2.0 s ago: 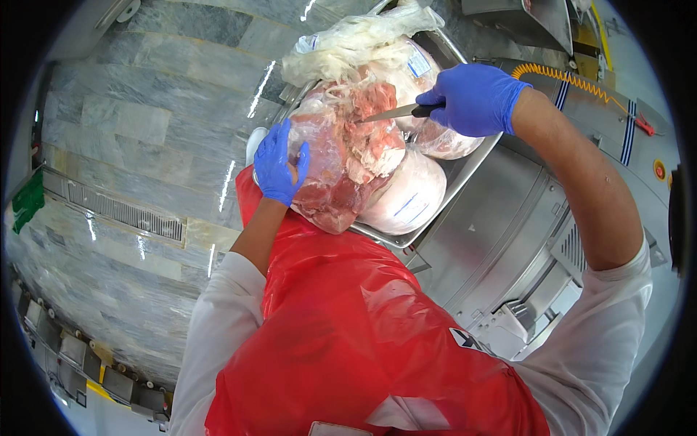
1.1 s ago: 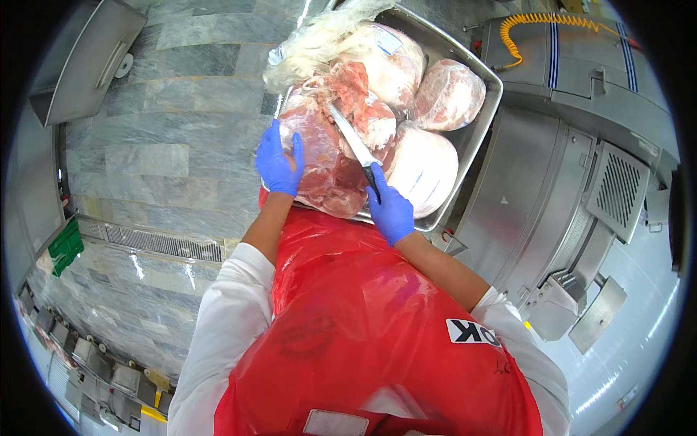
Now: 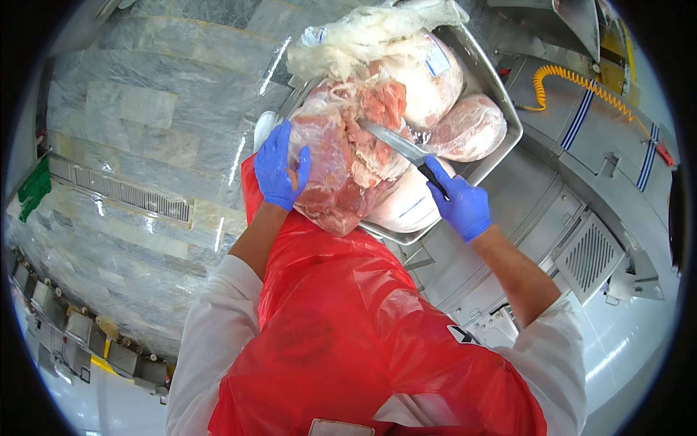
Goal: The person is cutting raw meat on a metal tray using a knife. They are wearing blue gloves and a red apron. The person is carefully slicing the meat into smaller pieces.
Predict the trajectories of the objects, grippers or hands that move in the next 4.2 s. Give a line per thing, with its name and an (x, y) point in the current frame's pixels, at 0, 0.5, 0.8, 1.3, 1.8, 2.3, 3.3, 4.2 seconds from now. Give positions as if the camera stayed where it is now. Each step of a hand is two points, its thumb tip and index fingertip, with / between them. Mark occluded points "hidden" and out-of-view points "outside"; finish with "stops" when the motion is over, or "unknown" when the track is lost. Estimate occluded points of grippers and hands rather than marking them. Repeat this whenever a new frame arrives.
black-handled knife: (405, 148) (389, 140) (426, 138) (410, 131) (388, 137) (429, 158) (373, 168) (355, 170)
large unwrapped cut of raw meat: (346, 150) (345, 153) (347, 158) (345, 153) (349, 156) (355, 167) (345, 157) (344, 148)
crumpled clear plastic wrap: (329, 87) (329, 87) (329, 87) (329, 87) (329, 87) (329, 87) (340, 70) (342, 47)
left hand: (305, 147)/(287, 121) (301, 140)/(283, 117) (307, 140)/(287, 117) (306, 146)/(286, 121) (300, 134)/(281, 111) (345, 115)/(345, 89) (348, 104)/(340, 93) (338, 83)/(330, 78)
right hand: (431, 186)/(427, 158) (405, 187)/(410, 158) (464, 179)/(459, 152) (444, 167)/(434, 140) (397, 179)/(406, 153) (442, 204)/(450, 176) (372, 215)/(386, 188) (351, 202)/(345, 187)

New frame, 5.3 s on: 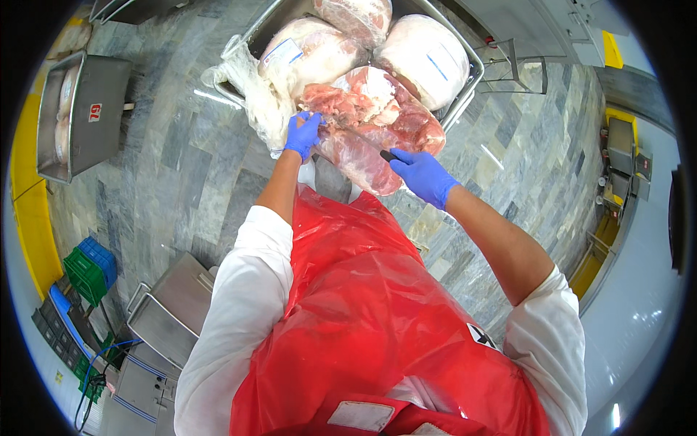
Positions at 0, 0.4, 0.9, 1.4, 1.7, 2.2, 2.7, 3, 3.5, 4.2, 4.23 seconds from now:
black-handled knife: (376, 148) (366, 158) (364, 155) (383, 146) (381, 138) (382, 119) (375, 141) (388, 133) (388, 130) (355, 110) (345, 106)
crumpled clear plastic wrap: (286, 122) (287, 124) (285, 123) (295, 137) (299, 141) (302, 143) (297, 141) stops
left hand: (320, 115)/(322, 119) (322, 116)/(322, 119) (324, 114)/(326, 119) (333, 132)/(333, 125) (332, 133)/(333, 125) (329, 132)/(329, 126) (314, 131)/(312, 129) (315, 131)/(314, 130) (318, 132)/(316, 131) (326, 134)/(323, 132) (327, 134)/(324, 132)
right hand: (393, 166)/(389, 159) (375, 196)/(380, 171) (377, 197)/(381, 171) (405, 175)/(398, 153) (404, 158)/(395, 141) (406, 119)/(403, 116) (411, 172)/(404, 151) (425, 165)/(417, 144) (426, 158)/(415, 139) (378, 117)/(379, 105) (363, 107)/(369, 97)

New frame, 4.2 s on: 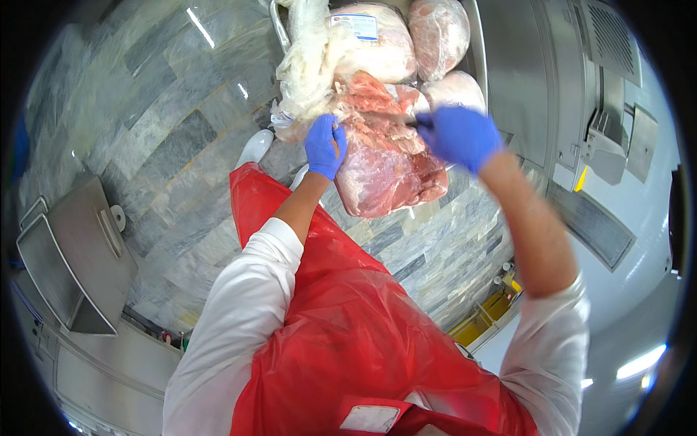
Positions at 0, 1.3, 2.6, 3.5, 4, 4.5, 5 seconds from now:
black-handled knife: (395, 118) (388, 145) (403, 179) (412, 154) (396, 158) (399, 148) (390, 159)
crumpled clear plastic wrap: (304, 117) (308, 117) (322, 105) (313, 109) stops
left hand: (338, 125)/(336, 121) (338, 127)/(337, 124) (345, 136)/(351, 119) (339, 135)/(347, 125) (338, 133)/(341, 127) (343, 135)/(346, 129) (340, 130)/(342, 124)
right hand: (417, 133)/(422, 126) (403, 182)/(402, 161) (414, 221)/(417, 200) (438, 199)/(431, 171) (419, 211)/(413, 181) (420, 175)/(419, 158) (405, 201)/(402, 179)

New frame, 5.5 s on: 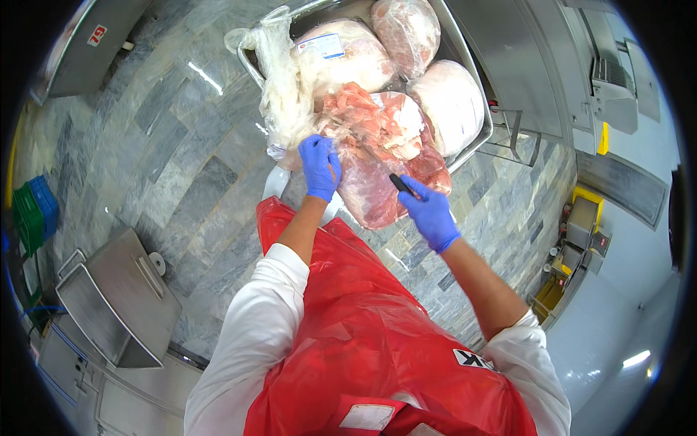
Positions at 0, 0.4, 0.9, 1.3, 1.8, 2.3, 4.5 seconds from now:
black-handled knife: (387, 171) (390, 171) (398, 153) (383, 172) (395, 172) (386, 173) (372, 128)
left hand: (332, 146)/(329, 140) (326, 147)/(325, 140) (323, 145)/(320, 142) stops
right hand: (402, 194)/(403, 174) (410, 211)/(411, 190) (423, 187)/(413, 168) (407, 225)/(400, 194) (420, 224)/(412, 194) (407, 222)/(401, 194) (392, 152)/(391, 146)

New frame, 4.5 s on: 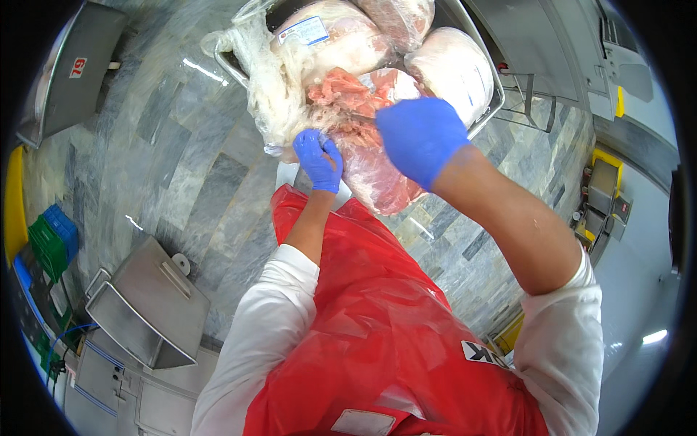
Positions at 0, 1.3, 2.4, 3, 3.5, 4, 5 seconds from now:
black-handled knife: (366, 117) (394, 161) (384, 151) (394, 150) (376, 143) (370, 113) (410, 183)
crumpled clear plastic wrap: (295, 130) (294, 126) (294, 125) (292, 123) (294, 130) (292, 124) (289, 102)
left hand: (325, 138)/(319, 132) (322, 133)/(319, 133) (324, 132)/(319, 127) (325, 128)/(318, 122) (326, 134)/(319, 128) (322, 132)/(318, 126) (326, 102)/(310, 95)
right hand: (390, 141)/(389, 133) (416, 201)/(423, 184) (404, 184)/(411, 163) (415, 185)/(421, 168) (394, 168)/(398, 152) (400, 136)/(404, 123) (430, 224)/(436, 213)

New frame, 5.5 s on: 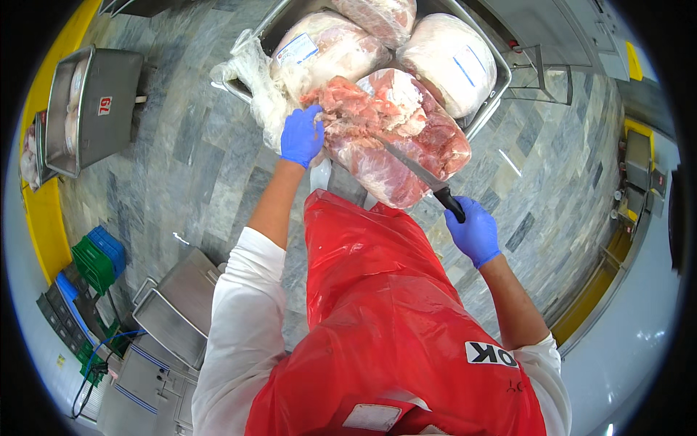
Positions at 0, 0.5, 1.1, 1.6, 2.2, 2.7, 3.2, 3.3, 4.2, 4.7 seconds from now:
black-handled knife: (421, 173) (407, 149) (377, 140) (395, 146) (403, 156) (392, 143) (418, 151) (412, 147) (402, 143) (393, 158)
crumpled clear plastic wrap: (290, 117) (297, 117) (300, 122) (302, 123) (309, 129) (311, 128) (308, 130) (309, 128) (307, 111) (305, 102)
left hand: (324, 124)/(315, 111) (330, 124)/(325, 111) (331, 127)/(331, 120) (325, 119)/(324, 114) (318, 111)/(316, 110) (328, 120)/(319, 112) (325, 109)/(325, 103) (325, 108)/(324, 101) (333, 110)/(332, 110) (334, 109)/(327, 101)
right hand: (447, 213)/(453, 201) (439, 188)/(446, 172) (407, 177)/(396, 146) (436, 183)/(416, 153) (443, 199)/(421, 166) (422, 175)/(408, 149) (451, 179)/(436, 155) (443, 174)/(429, 152) (434, 162)/(428, 146) (416, 189)/(417, 169)

